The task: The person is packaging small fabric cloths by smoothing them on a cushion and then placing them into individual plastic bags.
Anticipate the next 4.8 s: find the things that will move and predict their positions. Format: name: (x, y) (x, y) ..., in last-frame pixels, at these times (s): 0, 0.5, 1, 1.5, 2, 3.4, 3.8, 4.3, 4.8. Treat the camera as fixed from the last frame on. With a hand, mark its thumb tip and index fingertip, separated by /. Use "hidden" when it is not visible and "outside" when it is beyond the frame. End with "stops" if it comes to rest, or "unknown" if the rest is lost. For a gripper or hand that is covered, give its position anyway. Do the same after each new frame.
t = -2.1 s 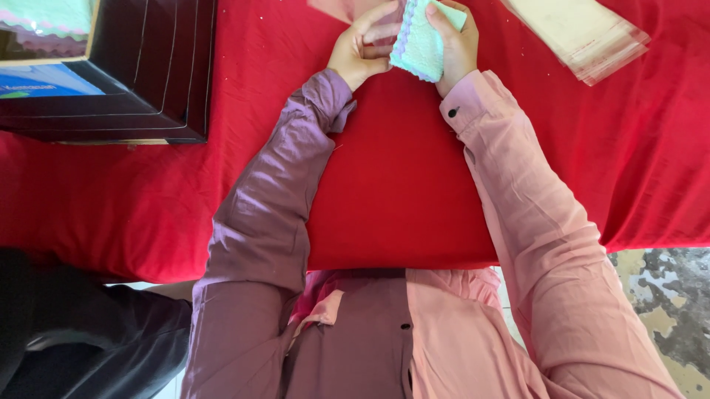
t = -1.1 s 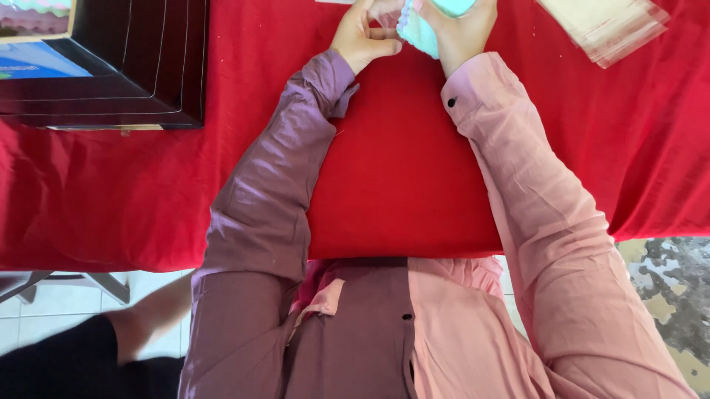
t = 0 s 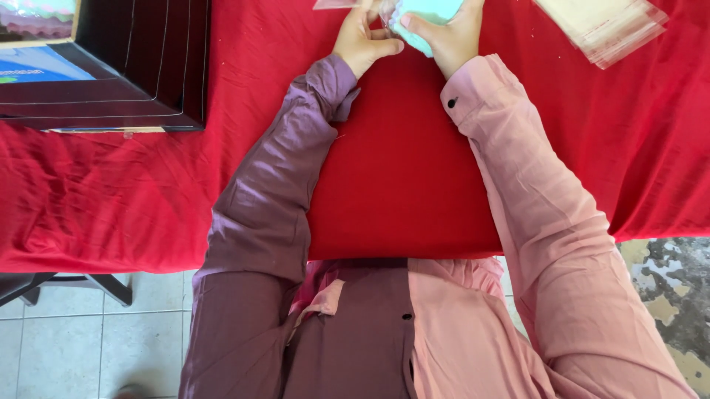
folded mint green cloth with purple scalloped edge: (424, 17) (426, 13) (422, 12) (425, 12) (418, 14) (424, 26) (425, 20) (412, 12) (403, 19)
clear plastic bag: (361, 7) (360, 1) (362, 4) (351, 3) outside outside outside outside outside
left hand: (405, 45)/outside (408, 46)/outside (404, 43)/outside (409, 46)/outside (393, 11)/outside (409, 26)/outside (409, 26)/outside (391, 11)/outside outside
right hand: (403, 16)/outside (404, 10)/outside (393, 22)/outside (393, 16)/outside outside outside outside outside outside

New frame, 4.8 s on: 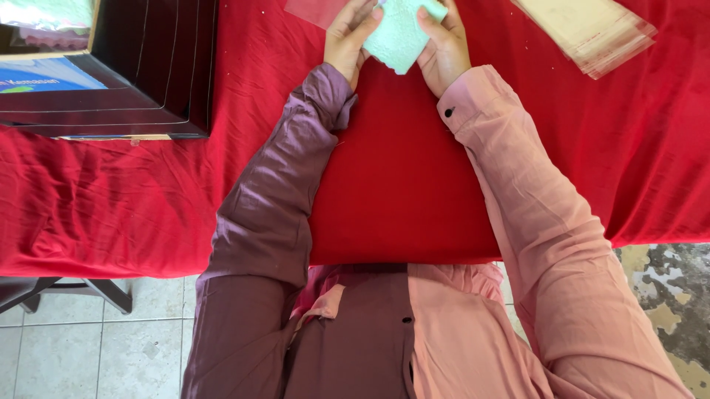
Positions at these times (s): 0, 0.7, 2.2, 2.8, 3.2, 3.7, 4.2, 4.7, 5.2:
folded mint green cloth with purple scalloped edge: (402, 31) (409, 29) (396, 18) (399, 16) (403, 22) (397, 28) (395, 23) (399, 19) (379, 19)
clear plastic bag: (331, 11) (339, 16) (341, 10) (349, 12) (347, 13) (334, 15) (337, 11) (347, 9) (341, 15)
left hand: (381, 12)/outside (397, 26)/outside (378, 12)/outside (388, 22)/(393, 4) (386, 20)/(394, 7) (389, 21)/(396, 2) (393, 29)/(400, 5) (387, 21)/(394, 8) (369, 6)/outside
right hand: (421, 9)/outside (425, 7)/outside (409, 16)/(407, 3) (416, 11)/(408, 2) (394, 34)/(406, 8) (409, 20)/(396, 6) (419, 11)/(385, 8) (421, 8)/(388, 5) (405, 21)/(393, 6)

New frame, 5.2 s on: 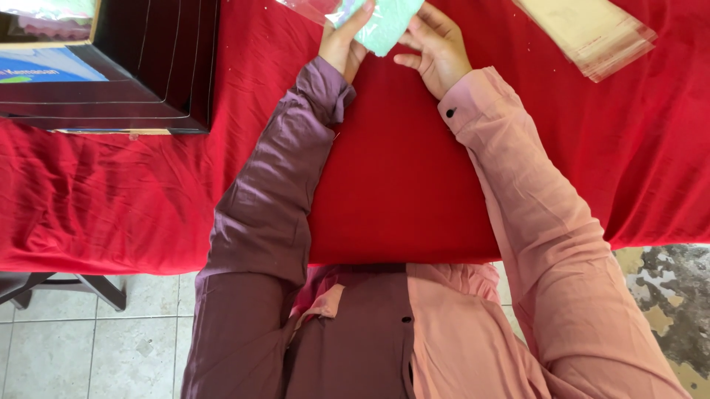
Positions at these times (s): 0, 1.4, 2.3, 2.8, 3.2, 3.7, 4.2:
clear plastic bag: (344, 13) (356, 22) (359, 22) (359, 22) (359, 23) stops
left hand: (372, 5)/outside (386, 16)/(391, 6) (398, 27)/(402, 10) (394, 23)/(400, 6) (398, 28)/(407, 11) stops
right hand: (409, 21)/(397, 5) (409, 21)/(396, 16) (407, 24)/(398, 25) (403, 28)/(393, 12) (404, 27)/(402, 23) (398, 30)/(403, 27) (397, 30)/(401, 18)

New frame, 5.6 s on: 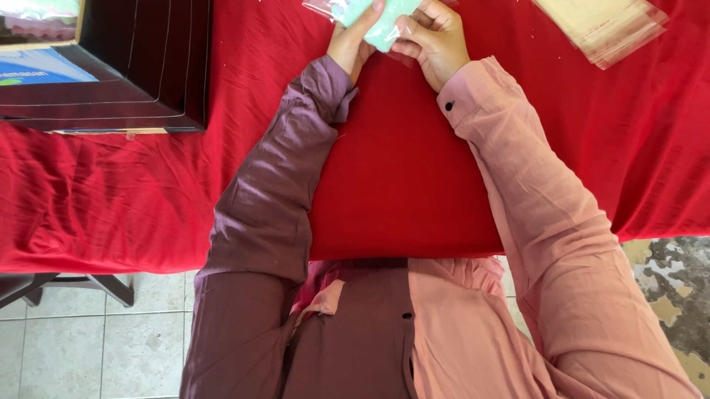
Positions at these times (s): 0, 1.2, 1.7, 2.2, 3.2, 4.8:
folded mint green cloth with purple scalloped edge: (376, 14) (378, 12) (374, 12) (377, 13) (355, 2) (394, 23)
clear plastic bag: (368, 16) (382, 17) (382, 16) (386, 18) (357, 3) (394, 20)
left hand: (382, 2)/outside (387, 4)/outside outside (388, 6)/outside outside outside
right hand: (397, 18)/(396, 12) (402, 20)/(406, 14) (405, 15)/(398, 8) (404, 16)/(395, 0) outside outside/(420, 5)

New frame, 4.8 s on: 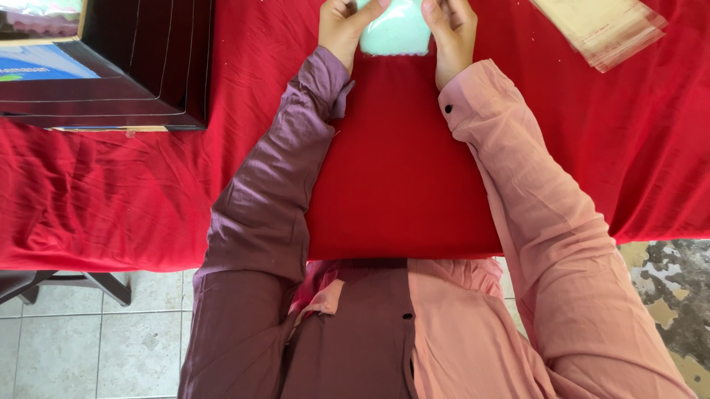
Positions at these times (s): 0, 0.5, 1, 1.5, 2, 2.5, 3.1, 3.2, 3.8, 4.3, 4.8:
right hand: outside/(422, 7) outside/(427, 9) outside/(434, 16) outside outside outside outside outside outside/(439, 16) outside outside

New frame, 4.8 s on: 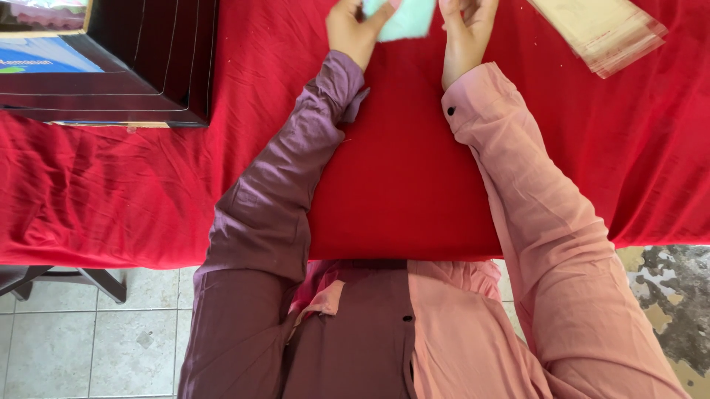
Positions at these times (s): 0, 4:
left hand: (399, 2)/(380, 17) outside

